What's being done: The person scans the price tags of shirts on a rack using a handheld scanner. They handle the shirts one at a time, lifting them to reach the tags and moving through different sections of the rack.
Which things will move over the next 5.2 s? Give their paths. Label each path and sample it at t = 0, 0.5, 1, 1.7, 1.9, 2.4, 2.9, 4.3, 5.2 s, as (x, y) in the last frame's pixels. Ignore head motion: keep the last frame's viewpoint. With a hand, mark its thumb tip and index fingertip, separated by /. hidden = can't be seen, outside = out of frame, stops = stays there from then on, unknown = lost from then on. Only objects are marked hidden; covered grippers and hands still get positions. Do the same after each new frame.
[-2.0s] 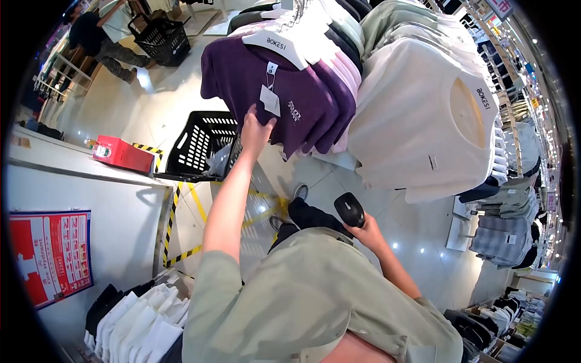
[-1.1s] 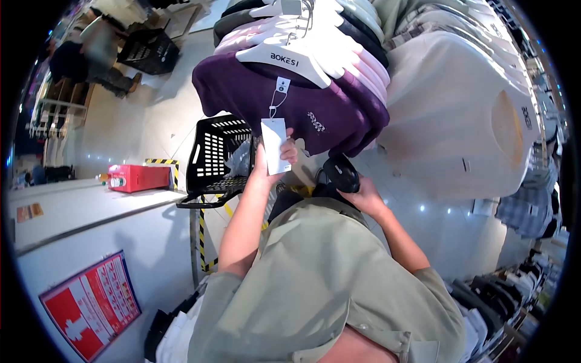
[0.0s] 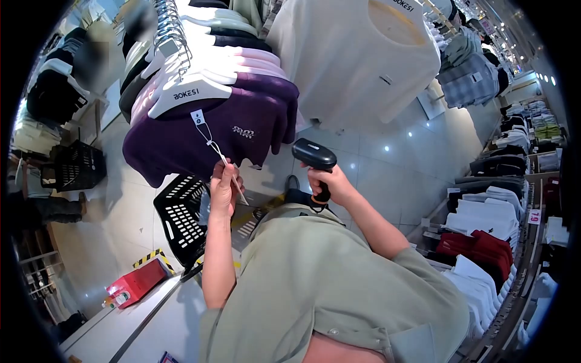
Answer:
black handheld barcode scanner: (315, 157) (305, 152) (282, 165) (285, 174) (285, 177) (253, 197) (193, 204) (123, 146) (131, 94)
black wheeled shopping basket: (186, 218) (186, 218) (186, 218) (186, 218) (186, 218) (185, 223) (172, 205) (132, 149) (135, 119)
purple T-shirt with white tag: (204, 138) (204, 137) (205, 141) (202, 141) (156, 157) stops
left hand: (230, 164)/(233, 161) (242, 158)/(223, 153) (214, 166)/(233, 159) (230, 174)/(229, 168) (220, 187)/(214, 179) (219, 253)/(211, 252) (188, 222)/(189, 227) (119, 163)/(119, 161) (115, 124)/(117, 122)
right hand: (310, 174)/(304, 167) (306, 170)/(295, 166) (285, 184)/(284, 179) (286, 194)/(287, 188) (286, 194)/(287, 185) (259, 214)/(259, 201) (204, 216)/(197, 203) (117, 157)/(123, 154) (125, 101)/(133, 96)

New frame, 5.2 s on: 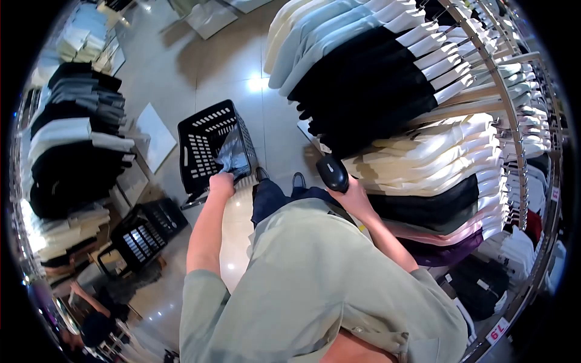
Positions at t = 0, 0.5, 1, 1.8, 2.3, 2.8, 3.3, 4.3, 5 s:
black handheld barcode scanner: (332, 173) (309, 171) (295, 177) (297, 176) (290, 160) (312, 187) (313, 201) (321, 205) (340, 214)
black wheeled shopping basket: (215, 148) (207, 132) stops
light blue T-shirt: (331, 50) (331, 50) (338, 76) (329, 71) (280, 41) (307, 60) (315, 63) (306, 37) (318, 40)
left hand: (231, 188)/(229, 182) (258, 89)/(260, 78) (289, 98)/(291, 94) (281, 100)/(282, 101) (265, 115)/(270, 117) (278, 125)/(278, 119) (288, 129)/(284, 121) (271, 137)/(267, 129) (345, 154)/(341, 149)
right hand: (329, 189)/(334, 175) (296, 181)/(305, 180) (280, 183)/(285, 184) (281, 181)/(291, 181) (279, 174)/(285, 165) (302, 205)/(311, 187) (307, 220)/(316, 209) (312, 220)/(321, 211) (327, 221)/(332, 220)

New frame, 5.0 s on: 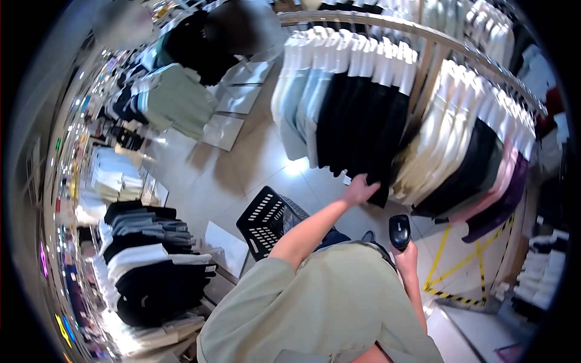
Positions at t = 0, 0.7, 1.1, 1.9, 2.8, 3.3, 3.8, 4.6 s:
black handheld barcode scanner: (399, 232) (399, 196) (406, 197) (390, 212) (393, 205) (400, 208) (392, 232) (394, 231)
black T-shirt: (386, 145) (364, 145) (376, 147) (369, 157) (384, 154) (387, 155) (388, 148) (383, 152)
left hand: (378, 184)/(374, 183) (362, 195)/(363, 189) (371, 229)/(374, 210) (345, 196)/(358, 196) (350, 206)/(360, 204) (372, 210)/(368, 212) (370, 198)/(366, 201) (378, 232)/(375, 231)
right hand: (392, 243)/(396, 241) (386, 209)/(392, 198) (393, 211)/(398, 199) (377, 223)/(376, 216) (380, 220)/(382, 212) (388, 219)/(391, 217) (387, 247)/(391, 234) (389, 245)/(393, 233)

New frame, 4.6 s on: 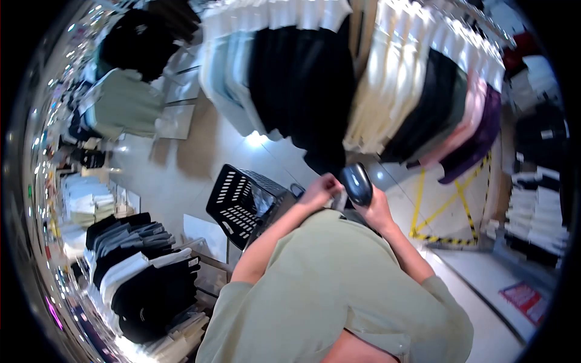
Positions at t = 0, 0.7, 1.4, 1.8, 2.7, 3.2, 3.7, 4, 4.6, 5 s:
black handheld barcode scanner: (356, 184) (317, 181) (224, 166) (208, 142) (192, 85) (194, 101) (205, 115) (190, 142) (204, 105) (210, 101)
black wheeled shopping basket: (245, 204) (240, 207) (212, 188) (205, 152) (208, 93) (216, 73) (219, 66) stops
black T-shirt: (322, 100) (319, 82) (319, 82) (319, 82) (319, 82) (319, 82) hidden hidden hidden hidden
cream T-shirt with black graphic: (212, 70) (212, 70) (212, 70) (212, 70) (212, 70) (212, 70) (212, 70) (246, 51) (186, 23) (191, 25)
left hand: (341, 187)/(337, 187) (265, 237)/(255, 227) (221, 213)/(216, 214) (202, 178)/(198, 177) (188, 109)/(187, 104) (196, 83)/(199, 77) (225, 105)/(235, 99) (256, 114)/(262, 113) (222, 75)/(219, 84) (216, 87)/(216, 94)
right hand: (352, 200)/(355, 186) (319, 197)/(318, 186) (227, 180)/(226, 171) (207, 155)/(212, 148) (183, 94)/(192, 89) (185, 110)/(195, 102) (194, 120)/(206, 117) (180, 138)/(188, 143) (197, 98)/(204, 105) (201, 96)/(208, 102)

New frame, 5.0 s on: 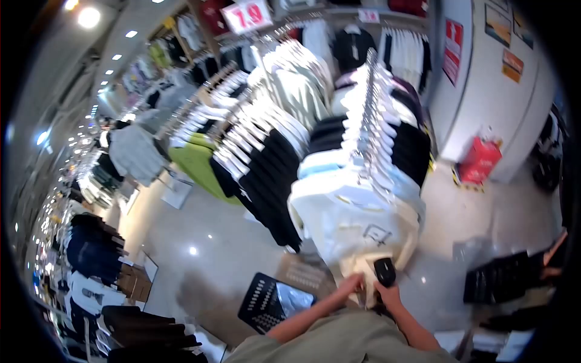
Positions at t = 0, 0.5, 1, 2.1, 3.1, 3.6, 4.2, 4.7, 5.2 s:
black handheld barcode scanner: (385, 271) (379, 271) (399, 275) (391, 291) (388, 289) (382, 306) (382, 308) (389, 306) (394, 310)
cream T-shirt with black graphic: (356, 227) (363, 237) (372, 239) (369, 231) (360, 225) (360, 223) (359, 224) (355, 229) (353, 223)
left hand: (359, 275)/(362, 280) (367, 288)/(366, 289) (382, 289)/(382, 289) (377, 287)/(379, 283) (374, 279)/(374, 276) (376, 266)/(377, 263) (373, 270)/(374, 267) (372, 299)/(370, 294) (336, 288)/(336, 281)
right hand: (375, 284)/(380, 278) (371, 284)/(373, 279) (393, 288)/(396, 272) (378, 299)/(386, 294) (376, 297)/(382, 293) (372, 319)/(379, 312) (374, 323)/(380, 314) (379, 317)/(387, 309) (384, 321)/(391, 314)

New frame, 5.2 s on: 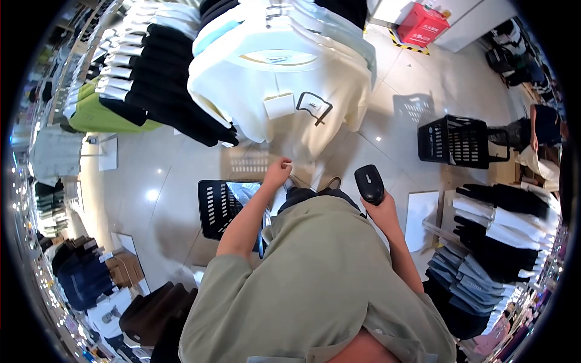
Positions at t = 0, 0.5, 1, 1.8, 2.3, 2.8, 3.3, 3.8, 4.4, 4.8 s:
black handheld barcode scanner: (369, 184) (328, 176) (300, 174) (267, 168) (259, 196) (257, 188) (225, 172) (228, 165) (219, 203) (217, 204)
black wheeled shopping basket: (227, 208) (212, 212) (194, 203) (171, 188) (176, 187) stops
black T-shirt with white collar: (177, 111) (177, 111) (177, 111) (177, 111) (171, 107) (169, 116) (136, 144) (140, 149) (120, 150) (120, 149)
left hand: (291, 170)/(288, 161) (260, 219)/(253, 210) (224, 216)/(218, 211) (181, 188)/(168, 180) (213, 140)/(203, 132) (217, 156)/(220, 163) (188, 172)/(201, 170) (226, 194)/(227, 187) (190, 167)/(188, 165) (191, 167)/(187, 168)
right hand: (363, 200)/(367, 189) (324, 192)/(329, 181) (298, 192)/(302, 177) (265, 186)/(271, 178) (250, 208)/(260, 207) (248, 199)/(256, 198) (221, 190)/(225, 183) (223, 182)/(228, 176) (214, 222)/(221, 209) (216, 223)/(221, 210)

